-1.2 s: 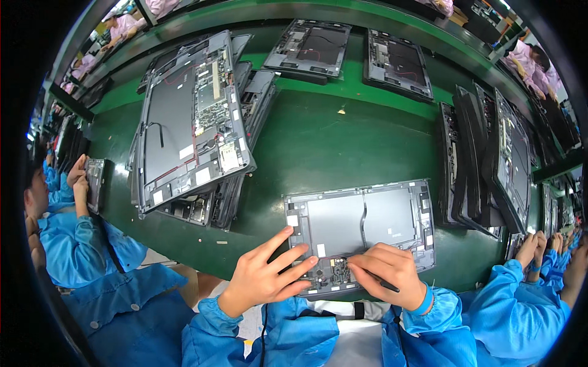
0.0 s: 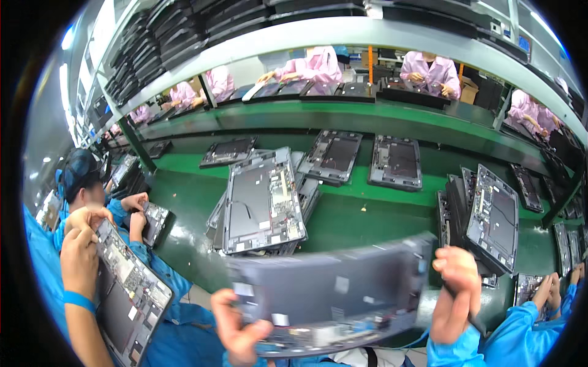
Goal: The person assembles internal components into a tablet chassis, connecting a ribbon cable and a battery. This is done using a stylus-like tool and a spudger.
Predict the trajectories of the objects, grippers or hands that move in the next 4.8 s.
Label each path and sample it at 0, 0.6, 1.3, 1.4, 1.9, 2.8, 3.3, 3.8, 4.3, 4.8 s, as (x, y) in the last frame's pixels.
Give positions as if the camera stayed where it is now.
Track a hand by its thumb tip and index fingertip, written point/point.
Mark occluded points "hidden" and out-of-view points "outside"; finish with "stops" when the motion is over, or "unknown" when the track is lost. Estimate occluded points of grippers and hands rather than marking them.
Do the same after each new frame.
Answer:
open gray tablet chassis: (329, 295) (235, 199) (251, 219) stops
open gray tablet chassis: (333, 156) (333, 156) (312, 148) (321, 150) (307, 144) (330, 122) (397, 190) (371, 295) stops
black stylus-like tool: (464, 310) (325, 164) (323, 159) (330, 163) hidden hidden (429, 208) (406, 284) (403, 286) (418, 288)
left hand: (268, 324)/(234, 288) (189, 235)/(183, 222) (186, 270)/(182, 258) (228, 250)/(225, 241) (288, 110)/(277, 112) (277, 132)/(272, 133) (355, 149)/(339, 127) (339, 302)/(323, 280) (326, 287)/(306, 261) (333, 323)/(311, 296)
right hand: (453, 284)/(427, 268) (315, 165)/(330, 174) (316, 159)/(321, 167) (321, 162)/(326, 171) (303, 162)/(308, 172) (325, 145)/(332, 140) (410, 209)/(407, 196) (395, 295)/(390, 283) (399, 294)/(400, 275) (434, 318)/(434, 307)

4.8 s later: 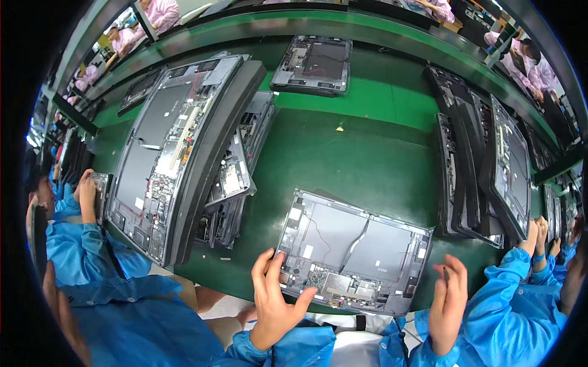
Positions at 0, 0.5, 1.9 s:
open gray tablet chassis: (354, 254) (342, 240) (341, 240)
black stylus-like tool: (420, 242) (447, 252) (361, 288)
left hand: (310, 287)/(277, 253) (306, 293)/(294, 275) (309, 270)/(308, 260)
right hand: (437, 280)/(437, 266) (420, 240)/(416, 227) (336, 282)/(337, 273)

